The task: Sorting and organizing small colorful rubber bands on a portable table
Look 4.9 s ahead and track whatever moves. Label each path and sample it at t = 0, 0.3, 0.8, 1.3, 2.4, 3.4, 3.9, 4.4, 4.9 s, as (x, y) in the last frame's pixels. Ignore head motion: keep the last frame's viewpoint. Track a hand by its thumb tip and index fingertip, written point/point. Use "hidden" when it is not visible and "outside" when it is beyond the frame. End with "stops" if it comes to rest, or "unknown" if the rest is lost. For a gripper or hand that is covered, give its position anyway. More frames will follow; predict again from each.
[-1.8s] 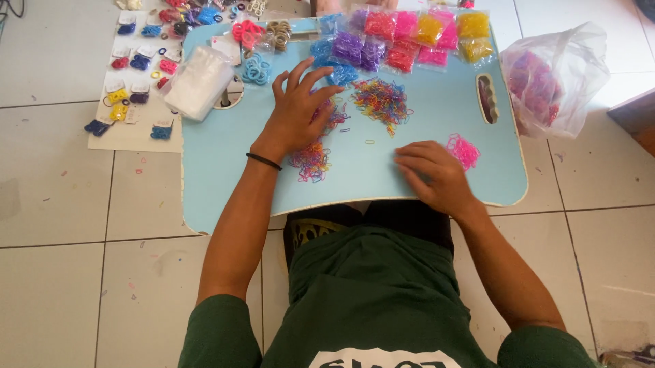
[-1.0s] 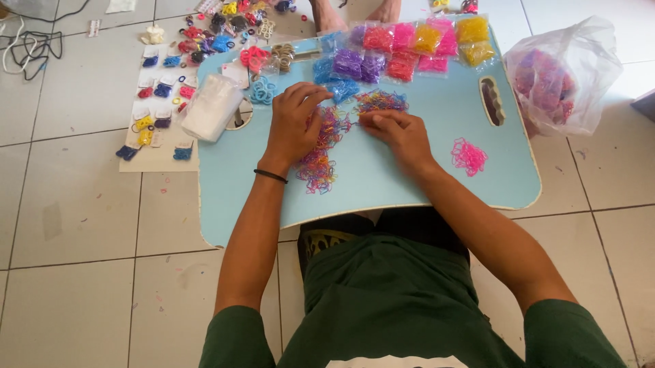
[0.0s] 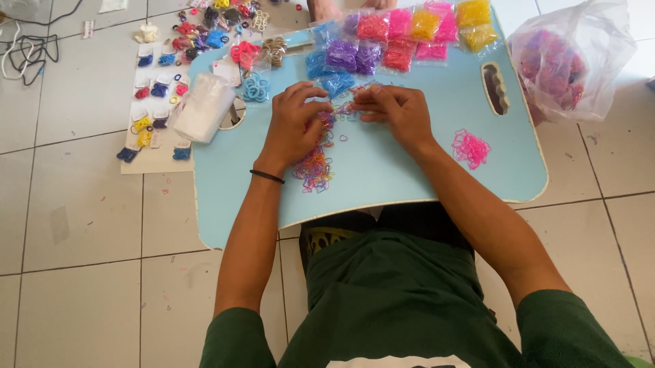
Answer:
left hand: (318, 112)/(331, 111) (325, 121)/(332, 126) (323, 121)/(336, 117) (323, 119)/(336, 121) (324, 121)/(337, 125) (319, 116)/(333, 118) (316, 117)/(333, 123) (317, 119)/(337, 123) (317, 123)/(340, 122)
right hand: (371, 85)/(358, 97) (361, 93)/(351, 105) (373, 88)/(362, 96) (364, 114)/(354, 111) (364, 125)/(347, 121) (358, 130)/(339, 118) (360, 129)/(340, 119) (360, 131)/(344, 126) (370, 139)/(355, 137)

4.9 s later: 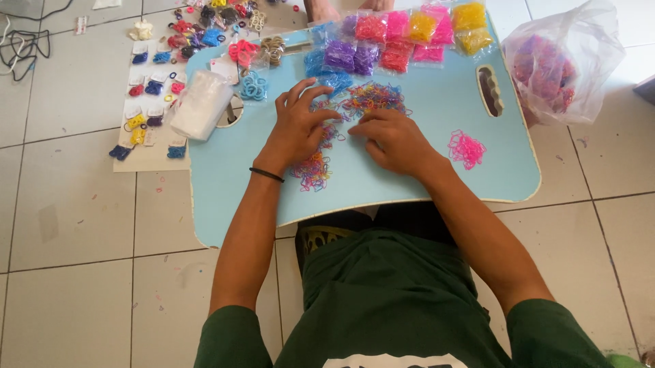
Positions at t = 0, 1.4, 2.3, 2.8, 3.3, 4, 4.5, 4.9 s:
left hand: (315, 120)/(338, 120) (314, 118)/(333, 109) (324, 123)/(335, 108) (334, 133)/(342, 113) (331, 126)/(337, 111) (336, 126)/(343, 108) (333, 122)/(341, 106) (340, 131)/(346, 109)
right hand: (369, 137)/(353, 135) (355, 161)/(348, 143) (341, 151)/(344, 140) (343, 148)/(343, 140) (342, 147)/(338, 131) (367, 137)/(358, 133) (366, 139)/(351, 134) (374, 133)/(361, 132)

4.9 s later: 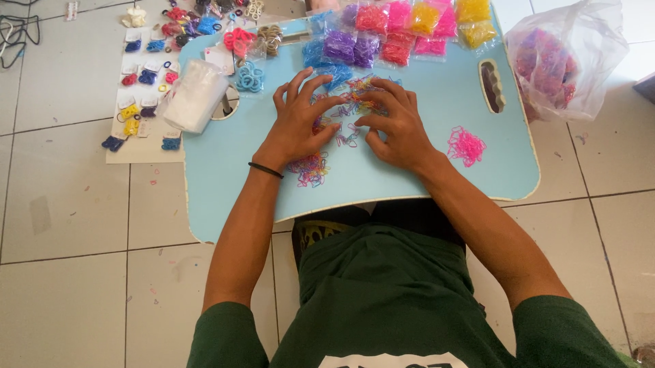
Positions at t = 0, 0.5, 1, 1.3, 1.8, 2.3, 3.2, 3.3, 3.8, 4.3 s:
left hand: (338, 125)/(344, 103) (339, 122)/(344, 103) (345, 136)/(342, 136) (349, 130)/(346, 133) (351, 121)/(350, 124) (351, 120)/(352, 126) (333, 136)/(349, 132) (332, 134)/(346, 130) (327, 127)/(340, 125) (323, 126)/(340, 123)
right hand: (373, 128)/(359, 126) (373, 129)/(356, 127) (364, 128)/(357, 125) (364, 128)/(359, 125) (352, 135)/(352, 131) (356, 122)/(357, 120) (380, 119)/(367, 122) (385, 122)/(363, 122) (444, 117)/(431, 112) (439, 159)/(425, 150)

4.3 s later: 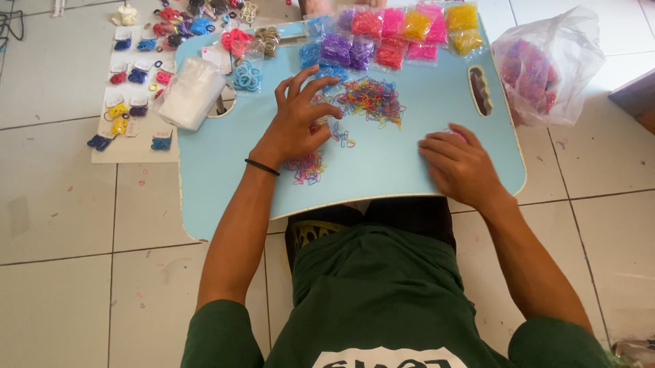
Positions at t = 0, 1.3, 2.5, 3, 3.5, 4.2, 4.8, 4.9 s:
left hand: (321, 125)/(338, 122) (309, 95)/(319, 86) (320, 115)/(330, 99) (351, 148)/(343, 144) (350, 140)/(346, 140) (349, 130)/(345, 131) (350, 131)/(347, 131) (353, 139)/(350, 131)
right hand: (432, 159)/(419, 151) (347, 135)/(343, 133) (345, 146)/(343, 142) (362, 130)/(357, 129) (362, 130)/(359, 129) (352, 134)/(353, 128) (354, 135)/(353, 133) (354, 136)/(354, 133)

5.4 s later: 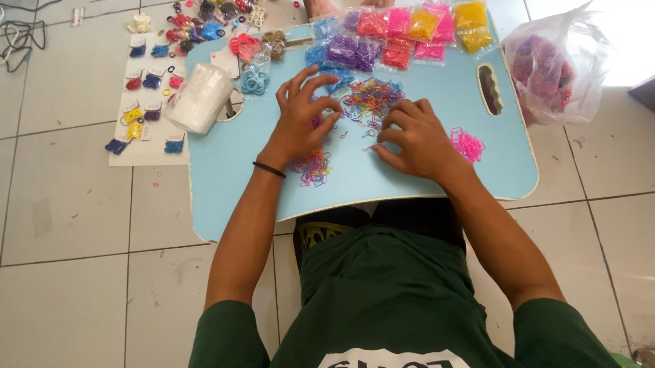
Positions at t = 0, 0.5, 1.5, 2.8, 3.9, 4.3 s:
elongated pile of multicolored rubber bands: (313, 162) (313, 162) (309, 160) (319, 161) (327, 155) (330, 158)
left hand: (337, 113)/(337, 114) (330, 108)/(331, 109) (325, 103)/(326, 102) (330, 132)/(331, 134) (337, 140)/(337, 132) (347, 138)/(345, 135)
right hand: (372, 148)/(382, 142) (400, 171)/(389, 158) (341, 165)/(332, 152) (343, 169)/(342, 146) (355, 153)/(358, 147) (370, 146)/(363, 142)

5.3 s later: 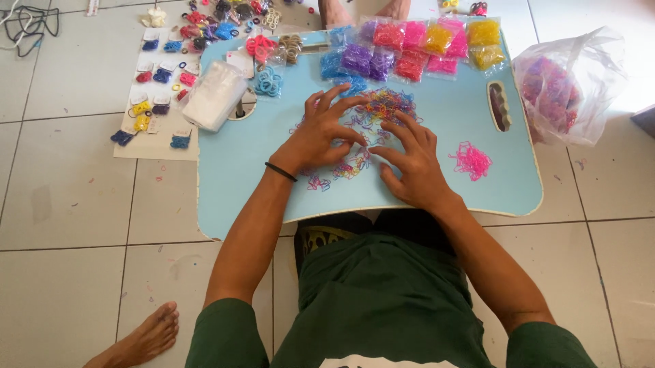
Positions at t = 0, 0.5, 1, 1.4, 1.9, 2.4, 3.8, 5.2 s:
left hand: (352, 143)/(363, 147) (347, 146)/(367, 142) (346, 149)/(369, 145) (345, 145)/(367, 141) (353, 140)/(364, 125) (355, 132)/(367, 120) (354, 135)/(367, 124) (358, 144)/(372, 132)
right hand: (386, 163)/(372, 153) (380, 166)/(375, 160) (376, 168)/(372, 155) (374, 170)/(374, 154) (369, 173)/(372, 152) (360, 185)/(359, 149) (395, 159)/(388, 157) (438, 159)/(433, 159)

